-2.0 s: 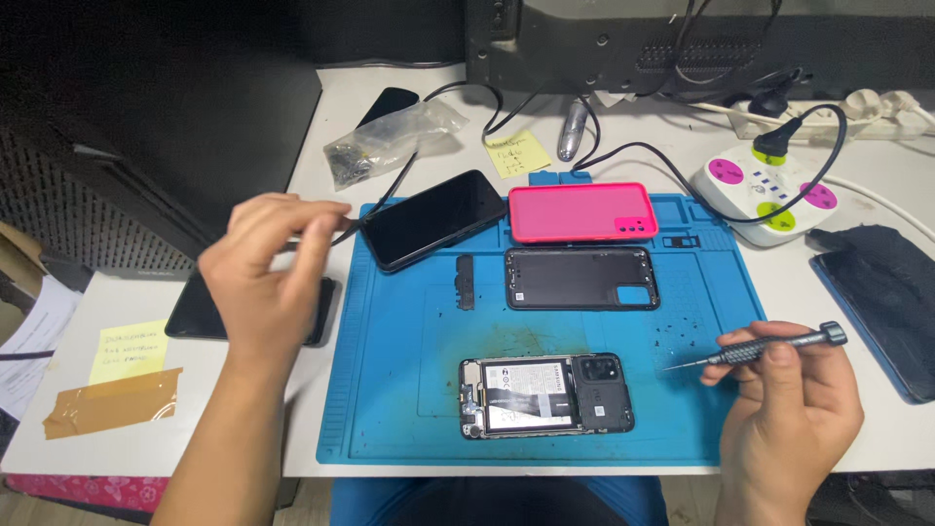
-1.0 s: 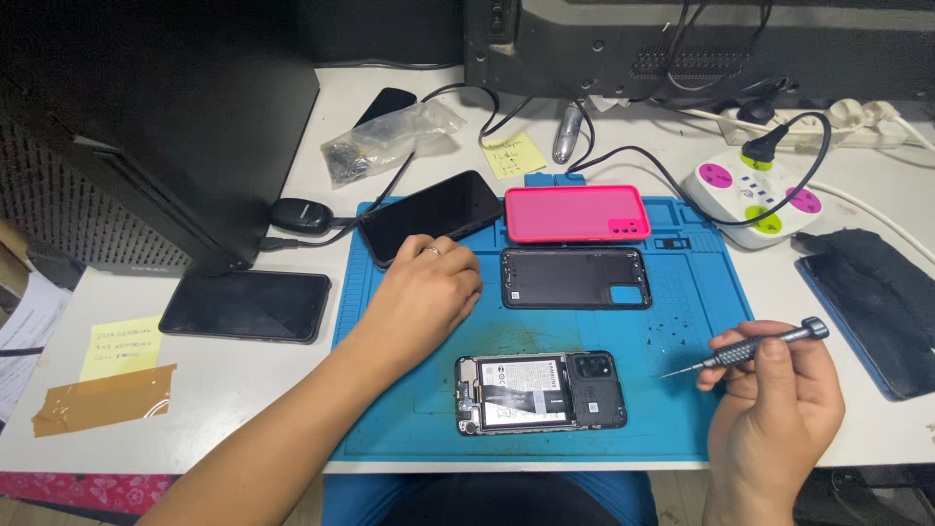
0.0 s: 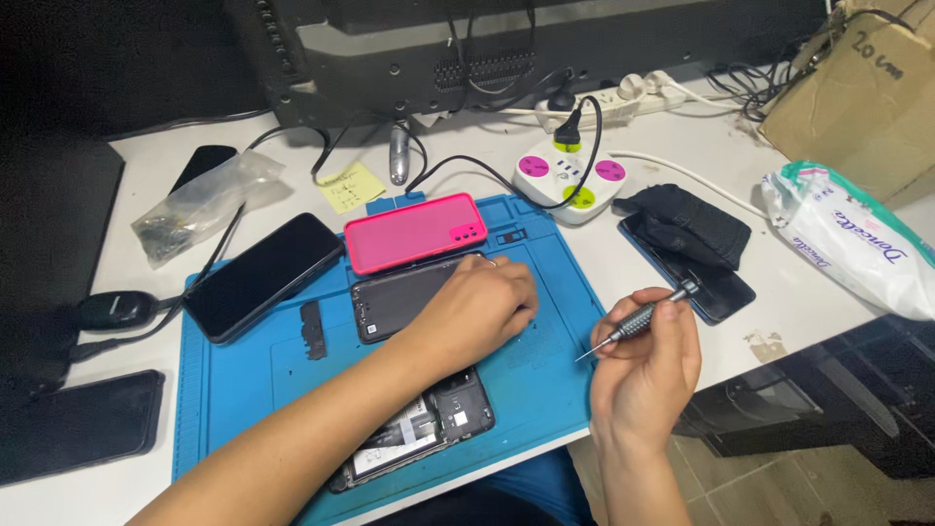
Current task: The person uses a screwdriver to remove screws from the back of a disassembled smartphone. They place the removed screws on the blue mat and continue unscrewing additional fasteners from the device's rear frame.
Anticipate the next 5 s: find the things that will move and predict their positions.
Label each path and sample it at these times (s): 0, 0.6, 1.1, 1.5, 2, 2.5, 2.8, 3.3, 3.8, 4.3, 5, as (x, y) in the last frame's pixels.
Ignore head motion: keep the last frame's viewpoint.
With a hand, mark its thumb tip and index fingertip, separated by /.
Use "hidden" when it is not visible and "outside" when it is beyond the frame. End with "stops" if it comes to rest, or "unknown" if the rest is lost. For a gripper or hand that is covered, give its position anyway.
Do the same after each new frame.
metal precision screwdriver: (638, 320) (624, 311) (524, 359) (444, 341) (434, 347) (408, 352) (416, 355) (401, 350) (400, 347) (415, 346) (405, 349)
left hand: (526, 315)/(523, 323) (449, 350)/(460, 319) (380, 486)/(363, 378) (370, 494)/(340, 377) stops
right hand: (668, 300)/(640, 301) (649, 299)/(628, 297) (528, 359)/(522, 340) (445, 339)/(438, 329) (431, 349)/(422, 340) (414, 354)/(409, 340) (416, 349)/(398, 352) (400, 344)/(387, 357) (390, 361)/(402, 347) (397, 353)/(414, 343) (386, 360)/(385, 360)

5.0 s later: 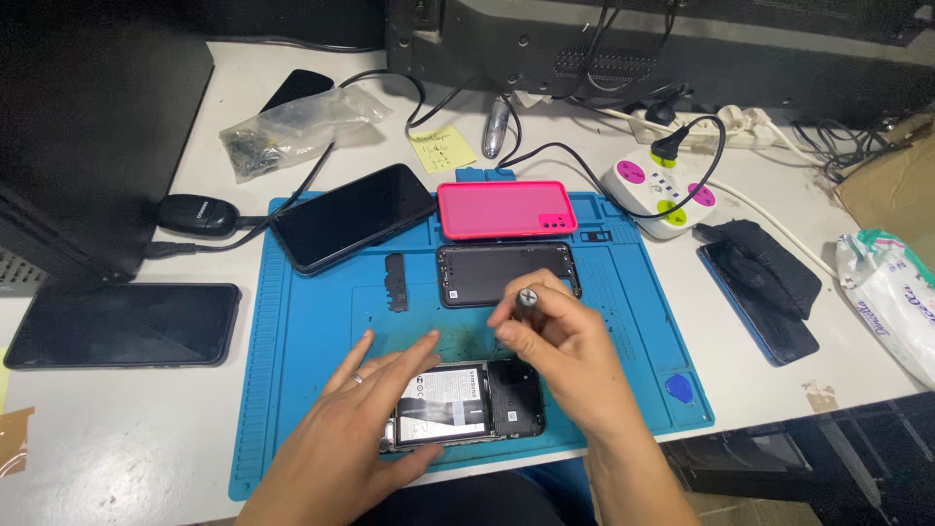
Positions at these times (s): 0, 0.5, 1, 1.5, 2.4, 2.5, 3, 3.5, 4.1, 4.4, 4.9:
right hand: (497, 325)/(491, 325) (516, 314)/(492, 306) (500, 328)/(498, 313) (513, 315)/(503, 307) (517, 321)/(512, 313) (502, 327)/(508, 326) (511, 333)/(511, 321) (516, 334)/(487, 302) (500, 335)/(519, 310) (517, 317)/(494, 315) (512, 322)/(512, 310)

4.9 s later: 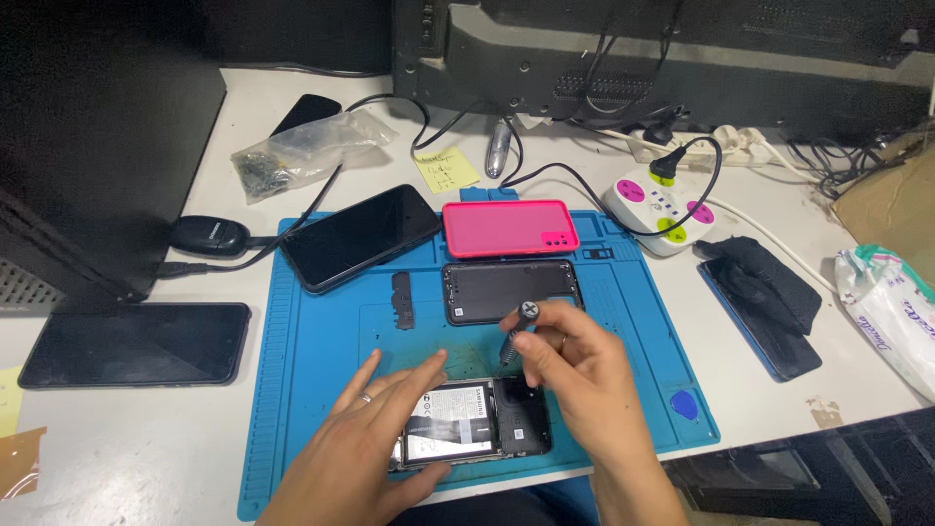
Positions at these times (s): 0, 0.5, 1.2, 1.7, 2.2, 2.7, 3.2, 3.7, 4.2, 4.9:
metal precision screwdriver: (516, 335) (523, 338) (521, 339) (525, 336) (527, 332) (553, 331) (557, 331) (554, 332) (543, 345) (540, 340)
right hand: (519, 337)/(519, 326) (527, 338)/(508, 305) (533, 337)/(511, 328) (509, 344)/(504, 334) (524, 338)/(508, 330) (556, 329)/(547, 319) (557, 326)/(554, 329) (553, 330)/(552, 337) (544, 346)/(519, 347) (549, 334)/(516, 331)

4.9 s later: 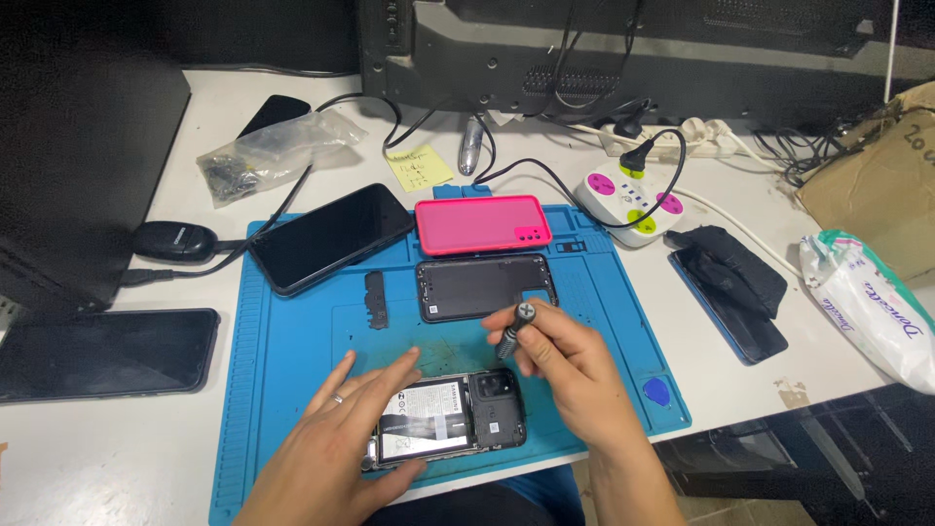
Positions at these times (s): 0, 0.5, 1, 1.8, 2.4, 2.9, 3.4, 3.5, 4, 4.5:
metal precision screwdriver: (511, 335) (517, 328) (522, 328) (522, 327) (518, 322) (521, 321) (547, 324) stops
right hand: (520, 328)/(488, 327) (525, 321)/(499, 314) (510, 332)/(500, 331) (512, 331)/(531, 312) (522, 324)/(509, 298) (509, 331)/(506, 318) (542, 322)/(540, 317) (542, 322)/(540, 317) (541, 324)/(539, 325) (539, 325)/(541, 332)

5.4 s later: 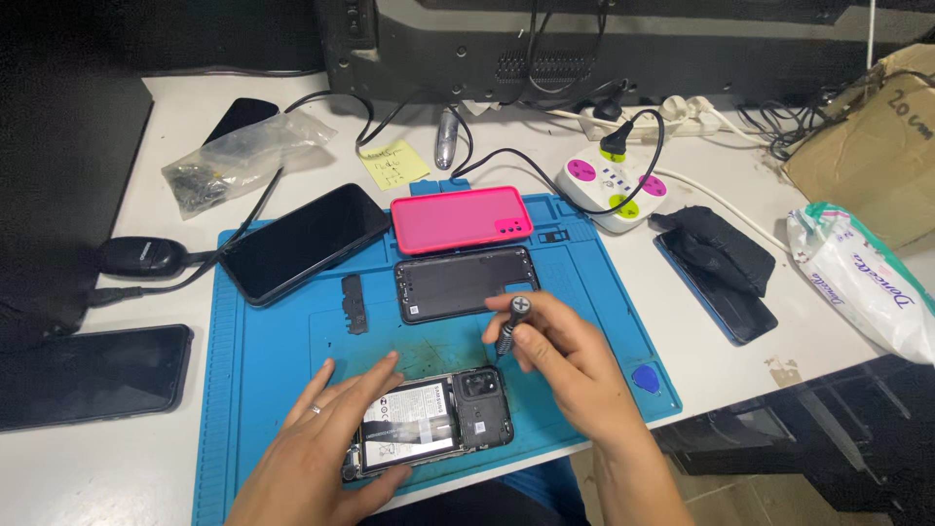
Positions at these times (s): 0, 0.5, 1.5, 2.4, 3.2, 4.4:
metal precision screwdriver: (508, 330) (512, 325) (513, 328) (519, 324) (530, 322) (553, 345)
right hand: (517, 328)/(489, 306) (517, 325)/(498, 313) (523, 323)/(496, 318) (509, 330)/(511, 322) (527, 320)/(521, 305) (553, 333)/(548, 335)

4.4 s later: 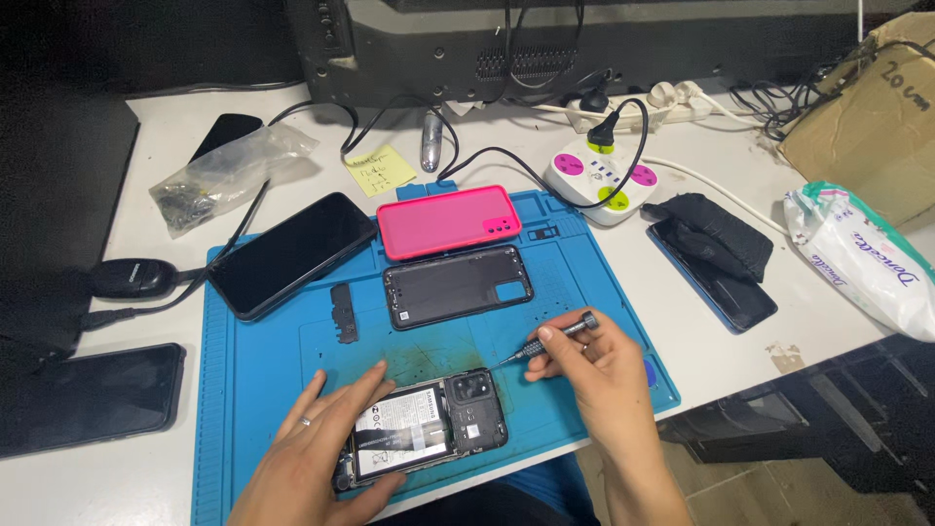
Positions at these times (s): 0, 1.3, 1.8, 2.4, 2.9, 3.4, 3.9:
metal precision screwdriver: (544, 343) (671, 308) (678, 307) (527, 326) (490, 324) stops
left hand: (403, 474)/(384, 360) (490, 350)/(472, 362) (538, 318)/(524, 327) (420, 356)/(425, 343) (447, 394)/(451, 371) (449, 391)/(456, 375) (449, 394)/(458, 377)
right hand: (543, 330)/(539, 333) (684, 301)/(682, 299) (687, 298)/(682, 297) (527, 335)/(520, 314) (495, 315)/(495, 312) (491, 309)/(500, 311) (492, 310)/(491, 309)

